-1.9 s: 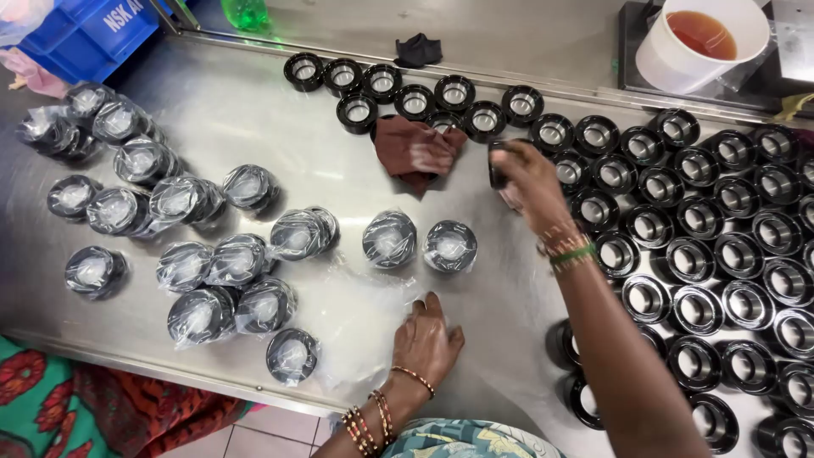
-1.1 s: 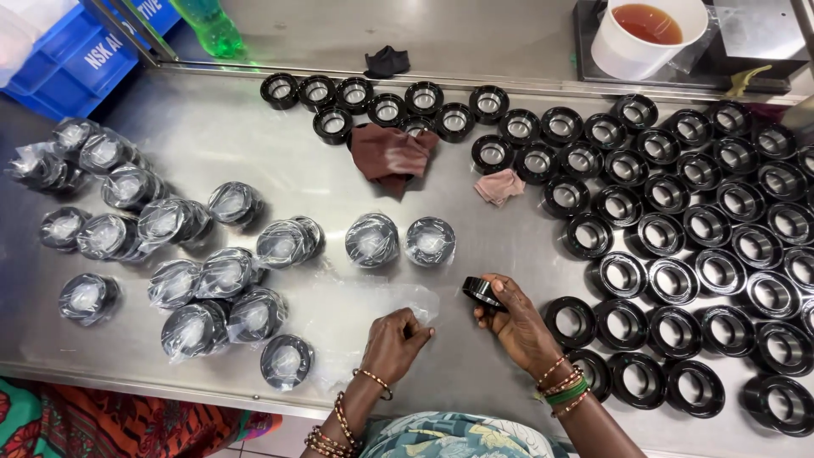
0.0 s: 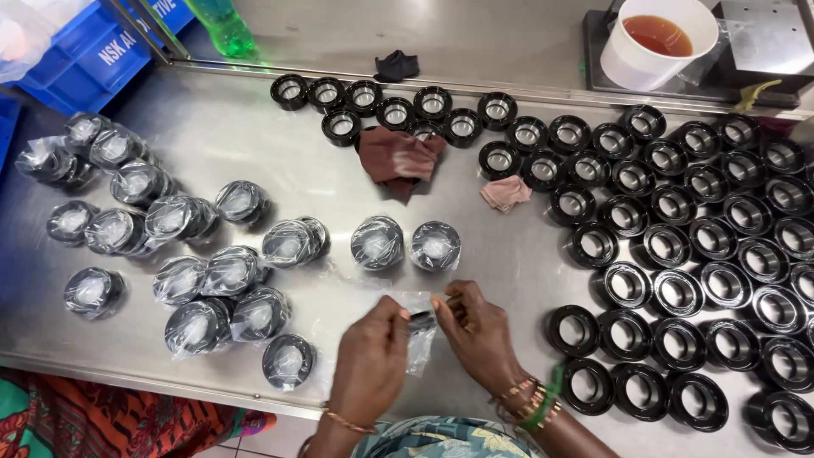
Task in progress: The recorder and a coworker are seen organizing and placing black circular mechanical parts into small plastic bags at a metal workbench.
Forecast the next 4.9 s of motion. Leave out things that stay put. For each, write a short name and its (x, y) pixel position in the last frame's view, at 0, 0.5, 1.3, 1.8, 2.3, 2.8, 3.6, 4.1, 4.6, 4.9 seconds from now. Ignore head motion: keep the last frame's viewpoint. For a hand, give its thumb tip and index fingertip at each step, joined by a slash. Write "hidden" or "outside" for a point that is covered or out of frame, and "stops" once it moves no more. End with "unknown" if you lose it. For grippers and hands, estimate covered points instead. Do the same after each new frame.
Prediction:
black metal ring: (421, 321) (432, 312) (386, 250) (343, 154) (345, 167) stops
black metal ring: (499, 159) (499, 159) (499, 159) (498, 147) (477, 168) (494, 258) (479, 301) (483, 301) (491, 302) (496, 305)
small clear plastic bag: (413, 333) (432, 312) (386, 250) (343, 154) (345, 167) stops
small clear plastic bag: hidden hidden hidden hidden hidden (408, 310) (416, 302) (423, 303) (420, 290) (425, 298)
left hand: (404, 307)/(401, 318) (414, 325)/(409, 351) (396, 262)/(392, 247) (341, 174)/(344, 149) (427, 375)/(423, 329) (423, 333)/(407, 340) (434, 320)/(435, 322) (437, 328)/(442, 324) (448, 302)/(426, 317) (438, 316)/(441, 313)
right hand: (434, 304)/(447, 293) (404, 342)/(400, 286) (401, 289)/(384, 260) (490, 172)/(497, 132) (464, 188)/(481, 148) (523, 249)/(481, 238) (498, 292)/(477, 284) (501, 292)/(477, 284) (512, 295)/(486, 285) (515, 295)/(490, 286)

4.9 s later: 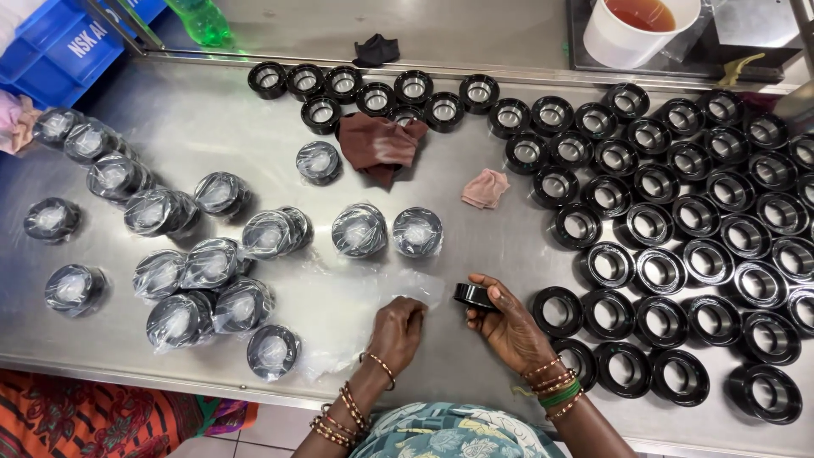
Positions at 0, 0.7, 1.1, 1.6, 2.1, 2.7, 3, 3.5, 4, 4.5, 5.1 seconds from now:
black metal ring: (476, 298) (478, 288) (472, 271) (471, 275) (471, 275) (471, 275) (471, 275) (474, 269) (473, 266) (474, 265) (451, 295)
small clear plastic bag: (407, 293) (397, 288) (387, 291) (379, 317) (368, 346) (363, 307) (346, 321) (402, 307) (399, 311) (401, 315) (410, 322)
left hand: (420, 310)/(423, 307) (419, 306)/(412, 307) (411, 332)/(404, 303) (357, 310)/(366, 326) (347, 261)/(362, 305) (364, 289)/(355, 285) (336, 312)/(325, 298) (411, 345)/(408, 342) (433, 347)/(408, 337) (398, 348)/(403, 321) (414, 307)/(399, 327)
right hand: (495, 288)/(472, 279) (461, 296)/(481, 262) (452, 288)/(483, 244) (390, 285)/(398, 297) (359, 313)/(366, 317) (371, 246)/(388, 268) (443, 231)/(453, 215) (461, 298)/(476, 240) (459, 289)/(478, 240) (459, 289)/(479, 240) (466, 276)/(444, 280)

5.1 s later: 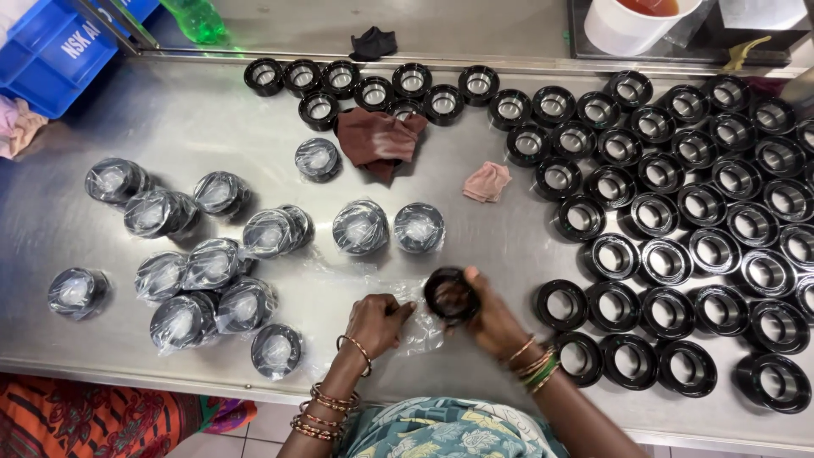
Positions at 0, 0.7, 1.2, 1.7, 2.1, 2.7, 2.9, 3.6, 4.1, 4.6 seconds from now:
black metal ring: (450, 294) (408, 312) (377, 307) (397, 313) (396, 318) (317, 145) (317, 141) (313, 155) stops
black metal ring: (443, 103) (443, 103) (443, 103) (443, 103) (443, 103) (443, 103) (443, 103) (440, 147) (447, 285) (422, 307)
small clear plastic bag: (410, 321) (399, 309) (378, 315) (412, 295) (402, 296) (317, 146) (317, 142) (313, 155) stops
left hand: (413, 306)/(398, 326) (387, 308)/(378, 322) (347, 299)/(349, 330) (375, 312)/(395, 318) (374, 291)/(390, 288) (310, 156)/(308, 136) (322, 168)/(317, 125) (426, 345)/(430, 320) (429, 311)/(414, 326) (396, 301)/(391, 313)
right hand: (464, 274)/(443, 278) (392, 326)/(410, 284) (444, 287)/(453, 255) (393, 294)/(376, 281) (400, 275)/(386, 263) (447, 171)/(446, 153) (440, 146)/(449, 108) (430, 170)/(443, 125) (473, 268)/(438, 273) (405, 301)/(421, 283)

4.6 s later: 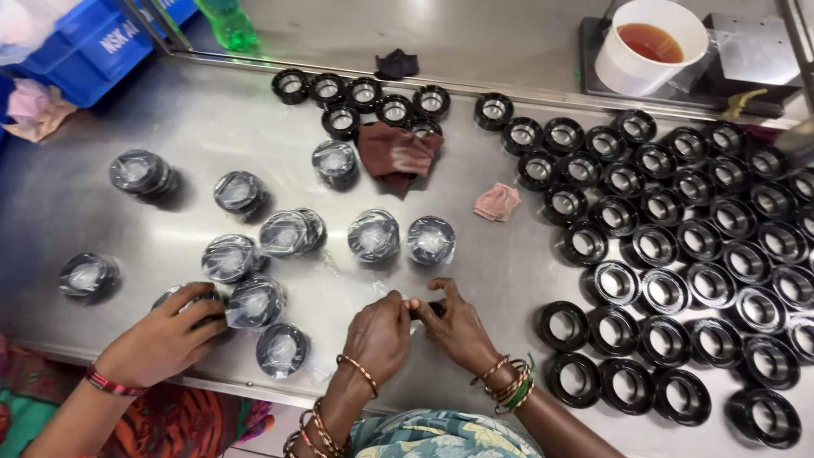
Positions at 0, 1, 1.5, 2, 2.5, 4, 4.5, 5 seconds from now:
black metal ring: (427, 309) (385, 320) (316, 313) (254, 294) (250, 298) hidden hidden hidden
black metal ring: (574, 378) (574, 378) (574, 378) (574, 378) (574, 378) (574, 378) (570, 358) (532, 361)
small clear plastic bag: (413, 313) (386, 293) (316, 313) (254, 294) (250, 298) hidden hidden hidden
small clear plastic bag: hidden hidden hidden (374, 333) (383, 326) hidden hidden (396, 308)
left hand: (404, 302)/(398, 313) (372, 314)/(382, 300) (328, 313)/(324, 299) (264, 336)/(249, 283) (386, 348)/(358, 299) unknown
right hand: (411, 303)/(427, 288) (398, 289)/(386, 284) (343, 340)/(334, 309) (475, 262)/(467, 257) (536, 277)/(528, 275) (390, 299)/(386, 285) (552, 364)/(567, 309) (522, 388)/(543, 333)

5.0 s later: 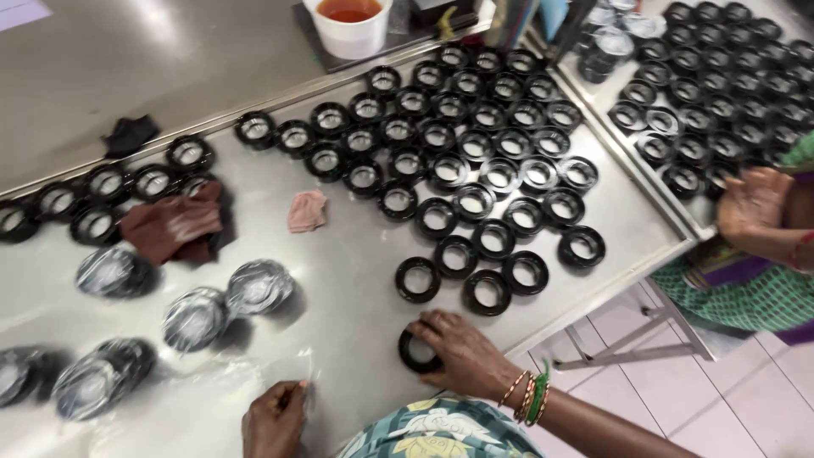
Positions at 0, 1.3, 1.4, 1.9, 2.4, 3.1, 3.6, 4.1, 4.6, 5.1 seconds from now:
black metal ring: (422, 347) (260, 416) (262, 409) (304, 410) (323, 350) (309, 355) stops
small clear plastic bag: (280, 388) (265, 416) (271, 405) (293, 404) (321, 352) (309, 355) stops
stack of clear plastic bags: (203, 413) (203, 413) (203, 413) (203, 413) (203, 413) (190, 438) (181, 432) (224, 416) (191, 417) (201, 412)
left hand: (305, 386)/(305, 392) (218, 428)/(235, 445) (234, 433)/(252, 444) (269, 413)/(294, 384) (322, 374)/(321, 348) outside (220, 307)/(226, 302) (164, 392)/(148, 394) outside outside
right hand: (421, 381)/(411, 322) (308, 403)/(281, 332) (289, 429)/(254, 365) (295, 386)/(270, 368) (384, 352)/(361, 320) (221, 429)/(215, 399) (200, 429)/(174, 380) (215, 412)/(208, 367) (200, 401)/(230, 379) (198, 433)/(225, 407)

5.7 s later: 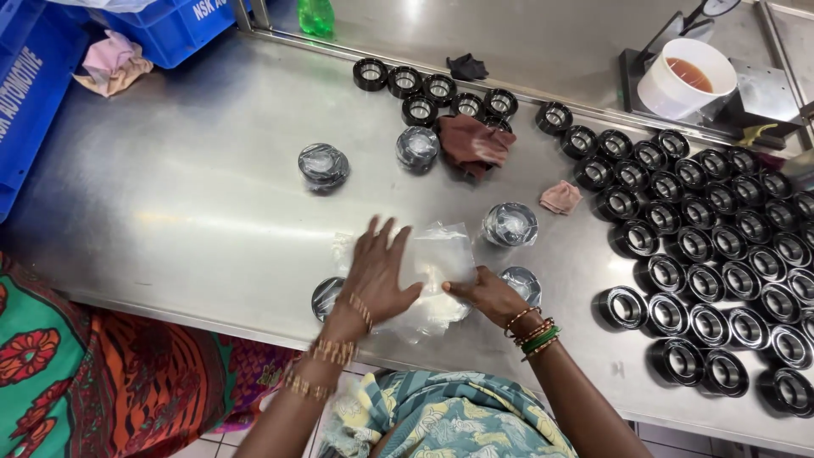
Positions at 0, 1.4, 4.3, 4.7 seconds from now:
stack of clear plastic bags: (420, 277) (443, 248) (443, 259) (476, 225)
left hand: (417, 275)/(395, 221) (440, 216)/(444, 211) (406, 220)/(413, 225) (496, 241)/(488, 219)
right hand: (443, 285)/(455, 279) (479, 205)/(469, 201) (477, 189)/(467, 210) (550, 157)/(527, 192)

